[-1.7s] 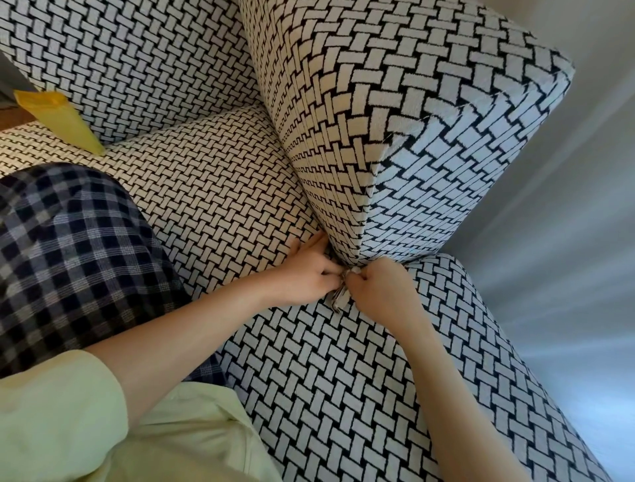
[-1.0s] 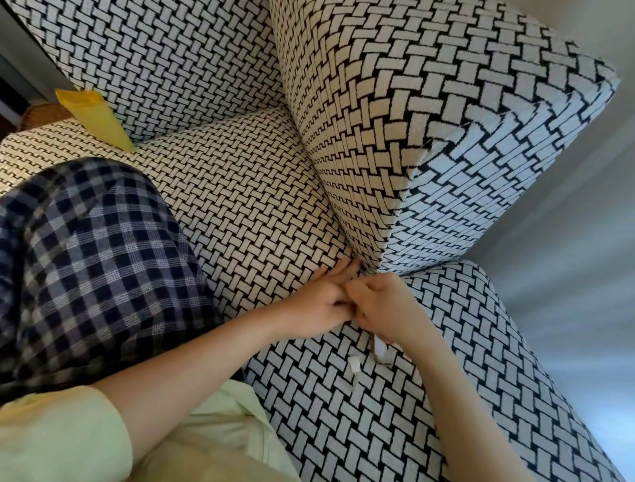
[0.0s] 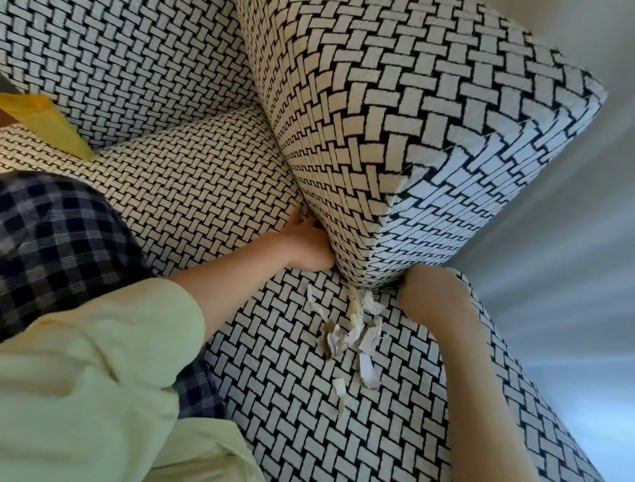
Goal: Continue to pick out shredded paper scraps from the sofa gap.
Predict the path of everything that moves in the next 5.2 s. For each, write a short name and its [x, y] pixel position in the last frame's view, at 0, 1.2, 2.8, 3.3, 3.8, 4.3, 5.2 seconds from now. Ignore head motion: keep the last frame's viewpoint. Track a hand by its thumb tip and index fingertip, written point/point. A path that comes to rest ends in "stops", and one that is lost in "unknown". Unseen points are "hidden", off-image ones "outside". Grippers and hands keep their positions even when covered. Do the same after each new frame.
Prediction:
bunch of shredded paper scraps: [354, 328] [363, 331] [359, 309] [360, 312] [368, 316] [348, 312] [372, 336]
left hand: [334, 254]/[342, 226] [356, 296]/[360, 291] [340, 288]/[358, 280] [357, 285]/[369, 285] [366, 334]/[362, 328] [321, 321]/[338, 325] [393, 384]/[373, 311]
right hand: [415, 284]/[415, 295] [359, 291]/[363, 315] unknown

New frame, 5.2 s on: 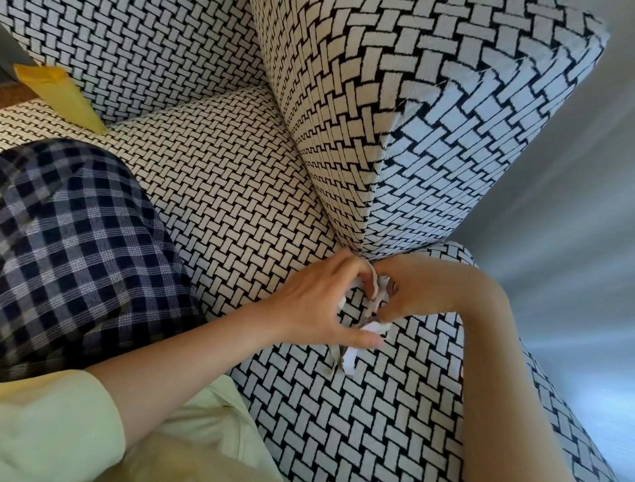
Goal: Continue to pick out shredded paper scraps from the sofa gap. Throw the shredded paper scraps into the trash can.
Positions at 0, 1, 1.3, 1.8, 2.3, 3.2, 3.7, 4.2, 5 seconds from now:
bunch of shredded paper scraps: [369, 303] [323, 272] [311, 267] [269, 197] [286, 254] [134, 99] [23, 121] outside outside
left hand: [387, 346]/[371, 279] [328, 271]/[342, 272] [342, 263]/[307, 284] [277, 197]/[284, 197] [289, 273]/[292, 259] [90, 96]/[61, 98] outside outside outside
right hand: [370, 317]/[365, 300] [319, 364]/[333, 323] [317, 333]/[323, 322] [324, 278]/[328, 279] [291, 265]/[299, 262] [49, 92]/[74, 128] outside outside outside

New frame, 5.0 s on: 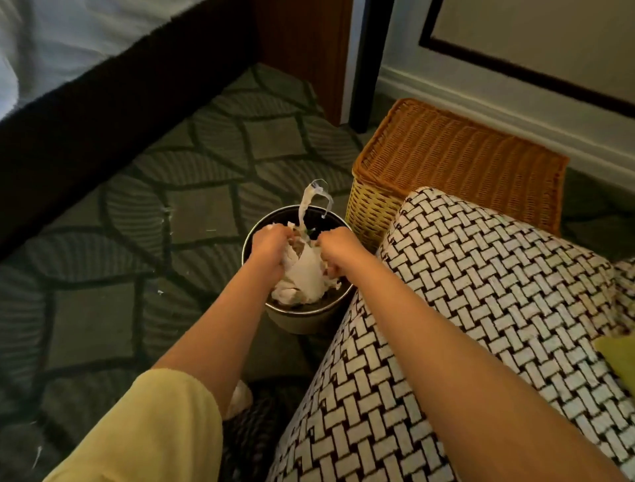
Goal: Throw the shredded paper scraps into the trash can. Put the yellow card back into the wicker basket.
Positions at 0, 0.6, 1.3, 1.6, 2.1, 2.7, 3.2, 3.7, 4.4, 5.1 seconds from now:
bunch of shredded paper scraps: [300, 248] [293, 259] [286, 261] stops
yellow card pouch: [620, 358] [620, 358] [620, 358] [620, 358] outside outside outside outside outside [619, 394]
small silver coin: hidden [334, 251] [477, 276] outside hidden hidden hidden hidden hidden hidden
left hand: [293, 240]/[294, 233] [282, 234]/[274, 241] [434, 234]/[466, 215] outside outside outside outside outside outside outside
right hand: [319, 240]/[315, 243] [323, 243]/[305, 240] [454, 246]/[442, 230] outside outside outside outside outside outside outside

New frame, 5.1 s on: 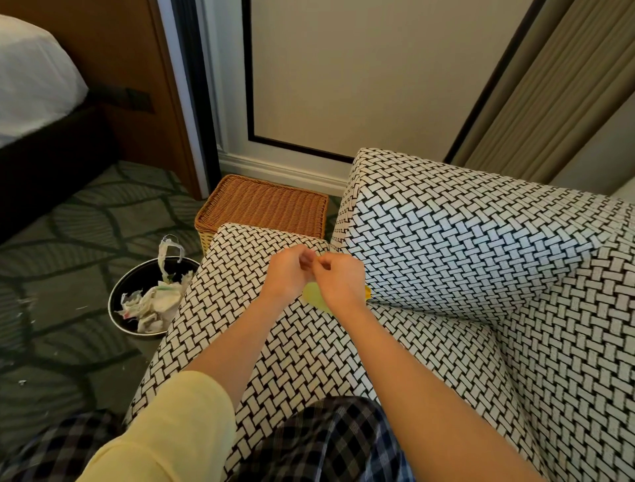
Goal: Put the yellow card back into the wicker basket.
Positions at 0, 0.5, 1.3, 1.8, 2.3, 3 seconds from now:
yellow card pouch: [321, 295] [323, 297] [278, 268] [261, 239] [264, 203] [275, 205]
left hand: [315, 273]/[316, 262] [323, 283]/[309, 277] [267, 248]/[254, 243] [249, 220]/[237, 218] [255, 194]/[248, 192] [261, 211]/[259, 206]
right hand: [317, 260]/[313, 273] [340, 274]/[335, 277] [319, 264]/[310, 269] [297, 227]/[295, 227] [294, 189]/[295, 190] [294, 210]/[297, 205]

